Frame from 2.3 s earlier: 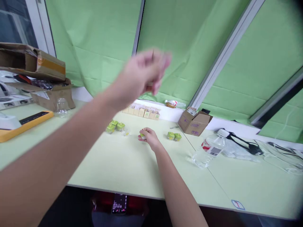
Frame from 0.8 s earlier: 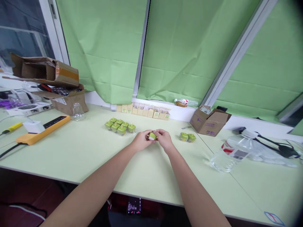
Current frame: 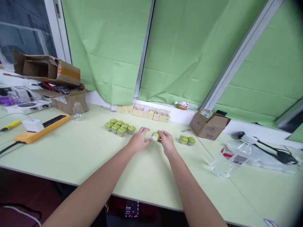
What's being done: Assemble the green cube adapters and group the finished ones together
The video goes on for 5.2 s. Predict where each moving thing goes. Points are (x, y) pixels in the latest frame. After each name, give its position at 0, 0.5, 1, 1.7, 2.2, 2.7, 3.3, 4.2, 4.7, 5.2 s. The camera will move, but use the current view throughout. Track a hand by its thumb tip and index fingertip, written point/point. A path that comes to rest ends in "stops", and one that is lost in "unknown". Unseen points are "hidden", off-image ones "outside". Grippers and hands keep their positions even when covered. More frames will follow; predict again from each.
green cube lid with white insert: (155, 136) (155, 137) (150, 136) (148, 140) (175, 139) (178, 139) (181, 140) stops
clear plastic cube base: hidden (139, 135) (147, 141) (148, 144) (174, 143) (177, 143) (181, 143) stops
green cube lid: (131, 128) (131, 128) (131, 128) (131, 128) (131, 128) (133, 128) (151, 144) (157, 136) (152, 138) (152, 139)
clear plastic cube base: (131, 132) (131, 132) (131, 132) (131, 132) (131, 132) (137, 135) (147, 139) (141, 135) (137, 133) (137, 133)
left hand: (149, 140)/(149, 131) (139, 138)/(139, 138) (150, 147)/(149, 139) (151, 146)/(151, 140) (145, 138)/(147, 135) (132, 128)/(132, 129) (151, 140)/(151, 137) (142, 137)/(146, 130) (154, 143)/(156, 135) (153, 145)/(158, 138)
right hand: (157, 131)/(157, 133) (157, 131)/(156, 135) (153, 133)/(150, 135) (148, 137)/(148, 138) (176, 136)/(175, 138) (181, 132)/(181, 133) (150, 136)/(148, 138) (155, 137)/(156, 135) (153, 139)/(153, 142) (152, 141)/(151, 142)

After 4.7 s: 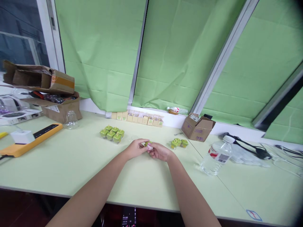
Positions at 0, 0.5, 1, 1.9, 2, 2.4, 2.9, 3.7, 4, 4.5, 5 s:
green cube lid: (147, 144) (147, 145) (147, 144) (142, 144) (141, 144) (140, 143) (144, 146) (144, 147) (143, 147) (142, 145) (141, 144)
small white insert: (150, 148) (149, 149) (151, 149) (153, 140) (150, 145) (151, 142) hidden hidden hidden hidden (149, 145)
left hand: (149, 148)/(150, 141) (148, 150)/(152, 143) (148, 150)/(151, 141) (144, 145)/(146, 141) (143, 145)/(145, 142) (139, 145)/(143, 141) (144, 150)/(150, 143) (145, 151)/(150, 145) (146, 151)/(149, 147) (145, 150)/(148, 146) (142, 149)/(144, 142)
right hand: (148, 144)/(148, 147) (147, 146)/(146, 148) (149, 147)/(148, 150) (151, 143)/(150, 138) (150, 146)/(148, 141) (148, 141)/(146, 141) (147, 146)/(144, 146) (147, 146)/(143, 147) (147, 146)/(144, 147) (146, 145)/(145, 147) (151, 138)/(152, 139)

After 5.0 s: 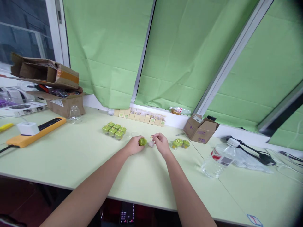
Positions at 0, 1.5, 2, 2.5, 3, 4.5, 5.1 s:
left hand: (144, 147)/(146, 140) (145, 137)/(138, 140) (148, 140)/(140, 123) (146, 136)/(137, 139) (141, 137)/(143, 139) (146, 150)/(147, 146) (146, 152)/(150, 145)
right hand: (153, 137)/(154, 137) (150, 149)/(153, 152) (153, 140)/(158, 142) (160, 139)/(159, 140) (161, 142)/(158, 143) (148, 144)/(146, 145) (149, 148)/(146, 150)

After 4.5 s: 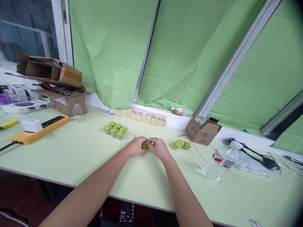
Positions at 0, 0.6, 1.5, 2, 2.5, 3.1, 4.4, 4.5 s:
green cube lid: (145, 145) (145, 146) (149, 139) (148, 140) (148, 141) (149, 137) (145, 135) (145, 135)
left hand: (147, 150)/(148, 146) (147, 152)/(150, 146) (148, 139)/(148, 138) (146, 139)/(146, 139) (146, 138)/(147, 139) (149, 137)/(150, 138) (144, 133)/(144, 135) (144, 133)/(144, 136)
right hand: (149, 144)/(146, 145) (150, 148)/(147, 150) (149, 139)/(149, 137) (148, 141)/(148, 139) (149, 140)/(149, 139) (149, 137)/(150, 134) (152, 139)/(153, 134) (152, 138)/(152, 134)

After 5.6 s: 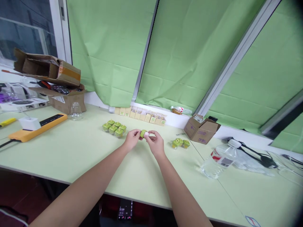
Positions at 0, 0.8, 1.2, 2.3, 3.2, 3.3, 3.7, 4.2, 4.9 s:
green cube lid: (143, 134) (142, 134) (142, 133) (142, 133) (146, 144) (146, 144) (146, 144) (150, 140) (147, 139)
clear plastic cube base: hidden hidden hidden hidden hidden hidden hidden (136, 137) (146, 146)
left hand: (142, 131)/(143, 134) (143, 133)/(143, 135) (144, 132)/(144, 132) (144, 133)/(144, 133) (146, 138)/(146, 140) (147, 138)/(146, 140) (148, 139)/(146, 140) (137, 139)/(139, 135) (149, 152)/(145, 144)
right hand: (146, 135)/(148, 134) (144, 139)/(144, 132) (144, 136)/(149, 127) (149, 134)/(149, 134) (146, 140)/(145, 139) (147, 140)/(147, 139) (146, 141)/(147, 140) (150, 136)/(150, 138) (149, 135)/(149, 137)

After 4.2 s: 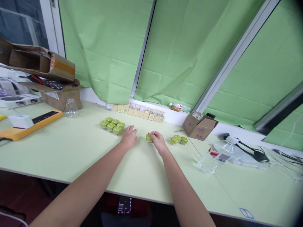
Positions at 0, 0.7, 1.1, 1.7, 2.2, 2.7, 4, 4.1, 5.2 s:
green cube lid: (149, 137) (146, 136) (145, 137) (143, 139) (173, 150) hidden (185, 143) stops
clear plastic cube base: (135, 134) (145, 143) (144, 143) (143, 143) (173, 155) hidden (184, 146) stops
green-lidded clear cube: (117, 130) (117, 130) (117, 130) (117, 130) (117, 130) (117, 130) hidden hidden (148, 140)
left hand: (136, 136)/(138, 132) (148, 149)/(144, 141) (147, 147)/(142, 142) (147, 147)/(145, 140) (147, 145)/(145, 137) (145, 141)/(144, 137) (126, 130)/(131, 126) (134, 132)/(139, 129) (150, 149)/(151, 142)
right hand: (149, 133)/(149, 135) (148, 132)/(148, 134) (147, 133)/(148, 135) (145, 138)/(145, 139) (177, 149)/(175, 149) (180, 138)/(179, 139) (168, 135)/(168, 132) (163, 136)/(163, 132) (150, 140)/(149, 140)

